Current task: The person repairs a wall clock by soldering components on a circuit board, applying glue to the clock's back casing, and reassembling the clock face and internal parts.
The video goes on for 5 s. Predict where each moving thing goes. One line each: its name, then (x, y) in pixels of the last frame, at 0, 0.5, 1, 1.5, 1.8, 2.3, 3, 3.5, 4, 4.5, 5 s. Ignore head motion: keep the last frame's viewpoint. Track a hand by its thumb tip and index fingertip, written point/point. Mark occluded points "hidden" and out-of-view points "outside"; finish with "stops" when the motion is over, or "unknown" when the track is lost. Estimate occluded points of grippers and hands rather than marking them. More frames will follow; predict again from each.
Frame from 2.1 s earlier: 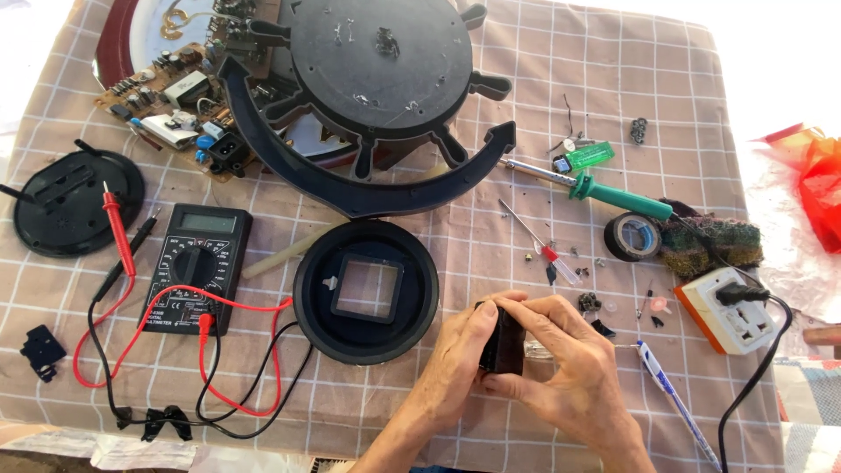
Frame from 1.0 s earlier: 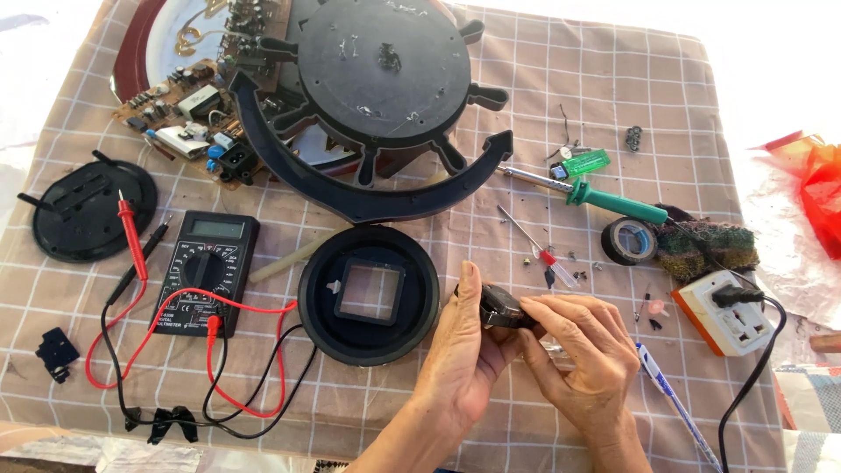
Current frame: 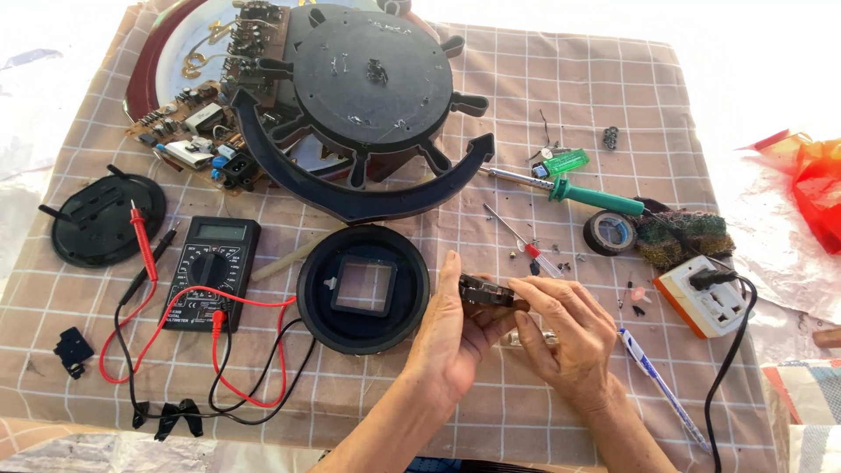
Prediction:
square black clock movement: (485, 293) (486, 294) (483, 289) (487, 302) (474, 306) (431, 296) (444, 323) (457, 326) (472, 311) (452, 301) (433, 291)
dark translucent clock movement cover: (489, 286) (494, 290) (494, 287) (510, 271) (505, 275) (510, 275) (521, 298) (516, 289) stops
round black casing with square opening: (363, 289) (363, 289) (363, 289) (363, 289) (363, 289) (363, 289) (363, 289) (363, 289) (353, 269) (347, 257) (347, 257)
left hand: (451, 256)/(484, 278) (463, 255)/(491, 284) (484, 263)/(495, 283) (479, 277)/(496, 265) (457, 281)/(485, 268) (381, 263)/(439, 262) (425, 281)/(452, 290) (451, 288)/(463, 282) (465, 278)/(465, 278) (480, 266)/(482, 270) (398, 347)/(383, 312)
right hand: (516, 312)/(517, 284) (509, 308)/(514, 283) (504, 313)/(507, 275) (541, 294)/(529, 258) (542, 298)/(525, 263) (518, 296)/(531, 262) (549, 291)/(548, 279) (545, 285)/(548, 273) (578, 267)/(573, 262) (581, 264)/(577, 260) (596, 274)/(597, 266)

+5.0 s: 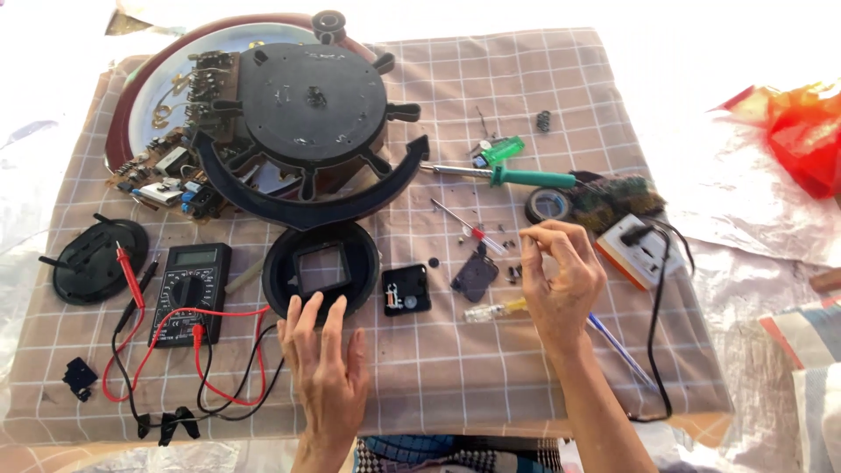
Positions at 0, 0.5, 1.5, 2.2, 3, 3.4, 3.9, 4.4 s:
small pink digital timer: hidden hidden hidden outside outside outside (584, 441) (576, 446)
left hand: (362, 332)/(342, 302) (349, 330)/(330, 298) (338, 332)/(329, 304) (340, 313)/(338, 286) (364, 293)/(355, 276) (360, 295)/(355, 273) (364, 298)/(357, 288) (364, 301)/(354, 295)
right hand: (526, 242)/(524, 235) (576, 371)/(574, 365) (573, 361)/(564, 361) (812, 464)/(794, 464) outside (562, 471)/outside (595, 451)/(590, 441) (589, 452)/(586, 440)

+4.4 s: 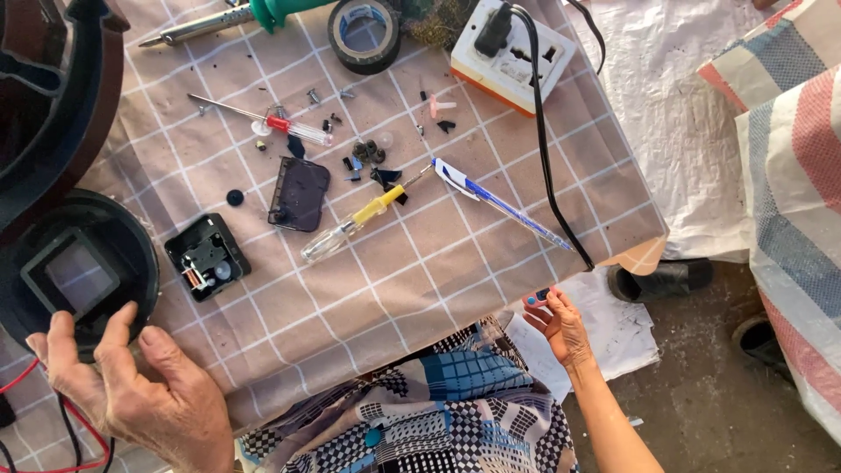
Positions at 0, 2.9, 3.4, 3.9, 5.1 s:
square black clock movement: (208, 256) (208, 256) (208, 256) (208, 256) (269, 307)
left hand: (144, 326)/(139, 313) (141, 405)/(102, 382) (204, 382)/(92, 330) (220, 356)/(141, 299) (78, 439)/(46, 317)

